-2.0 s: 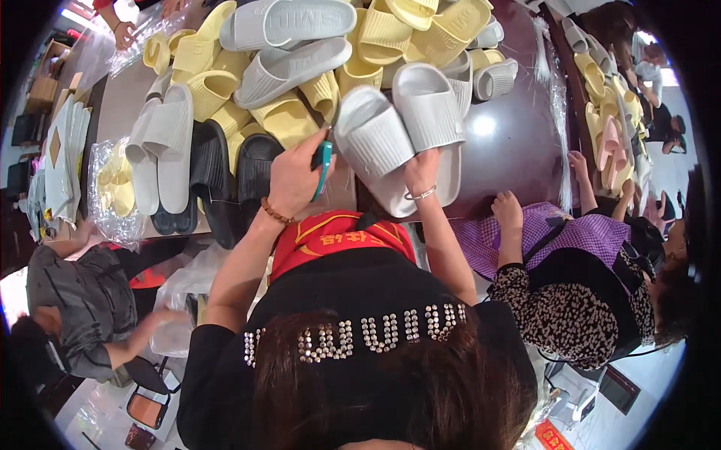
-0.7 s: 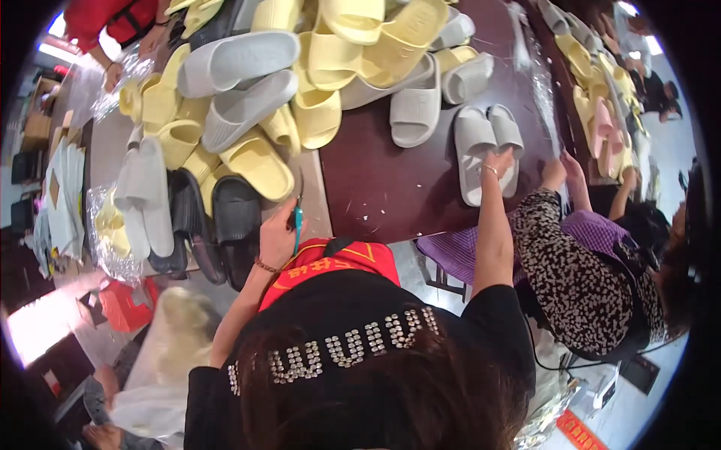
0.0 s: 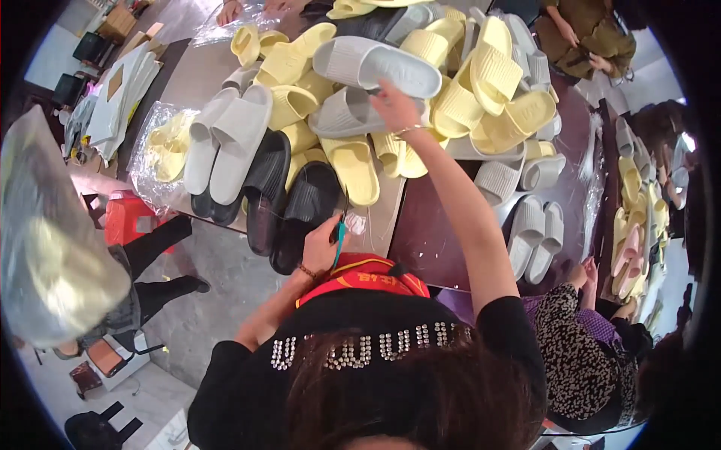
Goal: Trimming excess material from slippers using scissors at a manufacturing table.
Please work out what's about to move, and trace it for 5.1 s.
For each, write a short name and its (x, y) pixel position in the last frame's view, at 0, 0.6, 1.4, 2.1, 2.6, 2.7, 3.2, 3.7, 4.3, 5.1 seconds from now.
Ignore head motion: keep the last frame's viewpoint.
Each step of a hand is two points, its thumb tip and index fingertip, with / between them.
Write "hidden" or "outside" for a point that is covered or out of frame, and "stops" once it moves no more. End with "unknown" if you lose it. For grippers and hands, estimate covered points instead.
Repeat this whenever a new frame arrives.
teal-handled scissors: (339, 236) (296, 200) (370, 149) (389, 141) (384, 117) (383, 116) (372, 109) (370, 106) (393, 216) (378, 199)
grey ribbed slipper: (377, 67) (391, 74) (387, 201) (392, 200) (386, 182) (383, 184) (374, 174) (389, 175) (411, 188) (397, 195)
grey ribbed slipper: (355, 115) (352, 129) (434, 220) (434, 192) (437, 178) (434, 177) (421, 175) (440, 175) (465, 199) (452, 199)
left hand: (347, 236)/(338, 214) (305, 197)/(294, 179) (378, 161)/(381, 137) (398, 154)/(401, 134) (394, 132)/(399, 109) (392, 131)/(398, 108) (382, 121)/(385, 100) (382, 117)/(379, 95) (399, 233)/(411, 208) (385, 211)/(395, 189)
right hand: (374, 100)/(380, 81) (365, 126)/(378, 103) (442, 220)/(434, 226) (420, 214)/(426, 197) (412, 205)/(424, 189) (407, 198)/(420, 190) (392, 200)/(414, 184) (411, 181)/(440, 172) (436, 209)/(466, 202) (424, 214)/(437, 198)

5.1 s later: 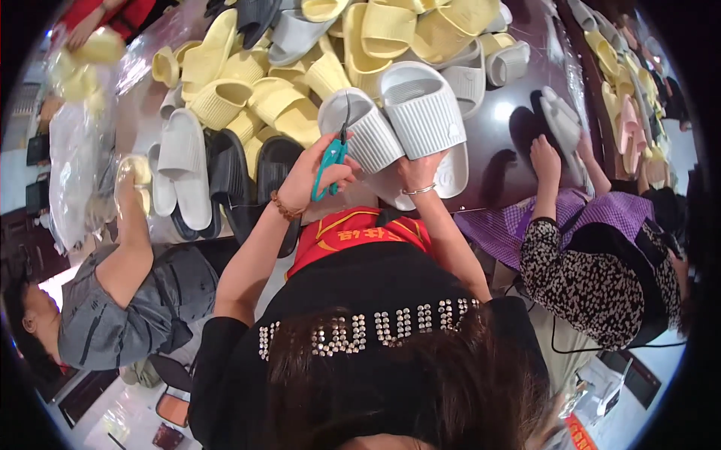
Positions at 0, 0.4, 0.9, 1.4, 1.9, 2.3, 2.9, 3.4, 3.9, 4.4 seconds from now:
teal-handled scissors: (335, 155) (323, 152) (345, 145) (340, 151) (338, 153) (329, 144) (336, 153) (324, 154) (312, 153) (314, 163)
grey ribbed slipper: (365, 141) (358, 141) (358, 157) (359, 167) (360, 169) (355, 164) (361, 170) (356, 160) (356, 149) (367, 147)
grey ribbed slipper: (425, 121) (414, 118) (409, 122) (404, 128) (402, 129) (404, 129) (404, 129) (411, 128) (413, 120) (429, 119)
left hand: (347, 165)/(350, 136) (331, 160)/(342, 132) (336, 149)/(350, 118) (333, 157)/(355, 125) (333, 167)/(351, 132) (329, 163)/(341, 126) (328, 172)/(350, 133) (318, 173)/(334, 138) (304, 167)/(315, 131) (315, 172)/(316, 145)
right hand: (397, 149)/(404, 127) (389, 148)/(391, 124) (386, 151)/(384, 131) (382, 155)/(378, 134) (384, 157)/(379, 136) (384, 157)/(382, 137) (383, 156)/(380, 137) (392, 157)/(387, 139) (393, 155)/(396, 134) (405, 152)/(417, 132)

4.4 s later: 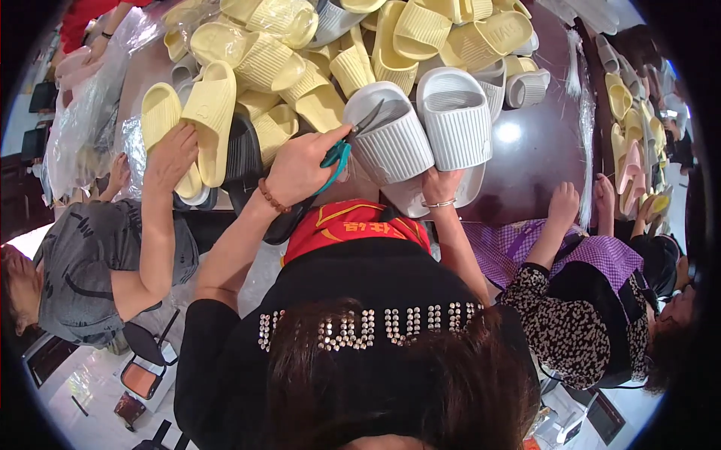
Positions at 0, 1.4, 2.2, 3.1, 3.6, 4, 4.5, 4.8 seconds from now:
teal-handled scissors: (342, 147) (323, 122) (354, 98) (367, 92) (331, 126) (292, 148) (252, 180) (226, 219)
grey ribbed slipper: (390, 143) (385, 155) (392, 141) (398, 140) (510, 134) (525, 161) (545, 175) (545, 175)
grey ribbed slipper: (456, 128) (436, 137) (435, 140) (440, 133) (555, 129) (555, 166) (569, 179) (569, 179)
left hand: (342, 157)/(348, 130) (337, 123)/(330, 107) (366, 105)/(354, 83) (377, 104)/(366, 80) (343, 121)/(330, 103) (304, 142)/(289, 129) (259, 184)/(240, 169) (232, 214)/(208, 208)
right hand: (426, 155)/(442, 139) (422, 153)/(428, 135) (426, 175)/(422, 164) (421, 141)/(430, 136) (526, 146)/(536, 140) (542, 164)/(547, 162) (484, 104)/(495, 94) (310, 151)/(306, 137)

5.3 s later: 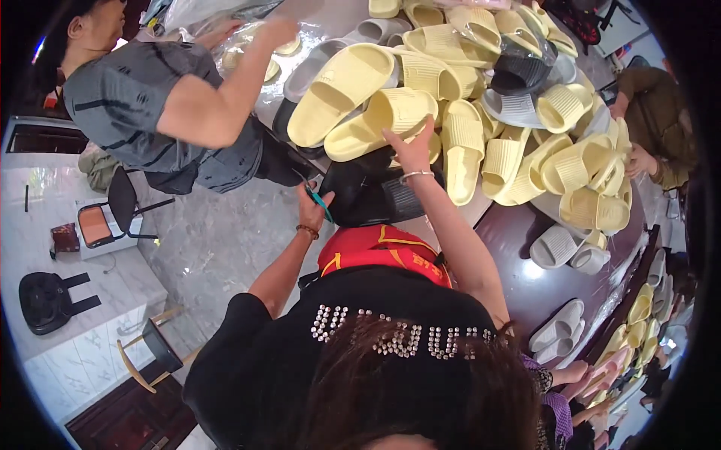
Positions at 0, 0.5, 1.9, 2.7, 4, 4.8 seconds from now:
teal-handled scissors: (317, 198) (338, 169) (461, 136) (473, 113) (515, 127) (502, 211)
yellow ribbed slipper: (381, 124) (449, 91) (521, 165) (535, 160) (596, 211) (565, 232)
yellow ribbed slipper: (340, 92) (358, 97) (485, 172) (494, 172) (552, 202) (523, 241)
black ribbed slipper: (355, 178) (385, 135) (414, 124) (405, 129) stops
black ribbed slipper: (381, 202) (402, 187) (432, 186) (472, 175) stops
left hand: (332, 195)/(310, 182) (352, 168)/(333, 144) (473, 140)/(462, 120) (486, 128)/(481, 109) (537, 142)/(535, 123) (504, 221)/(511, 205)
right hand: (389, 133)/(427, 114) (469, 86)/(481, 71) (549, 173)/(553, 163) (549, 175)/(559, 165) (567, 217)/(581, 213) (543, 250)/(556, 244)

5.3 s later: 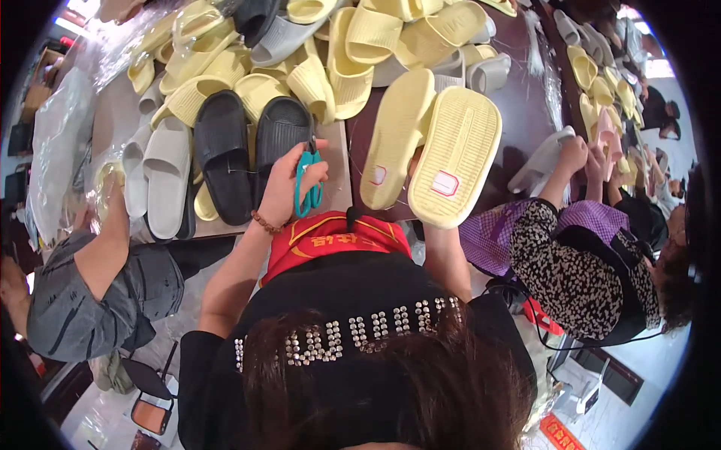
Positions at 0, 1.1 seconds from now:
teal-handled scissors: (309, 171) (351, 170)
yellow ribbed slipper: (455, 155) (429, 144)
yellow ribbed slipper: (397, 137) (383, 149)
left hand: (324, 165)/(324, 145) (360, 172)/(351, 157)
right hand: (446, 153)/(429, 138) (399, 146)/(414, 145)

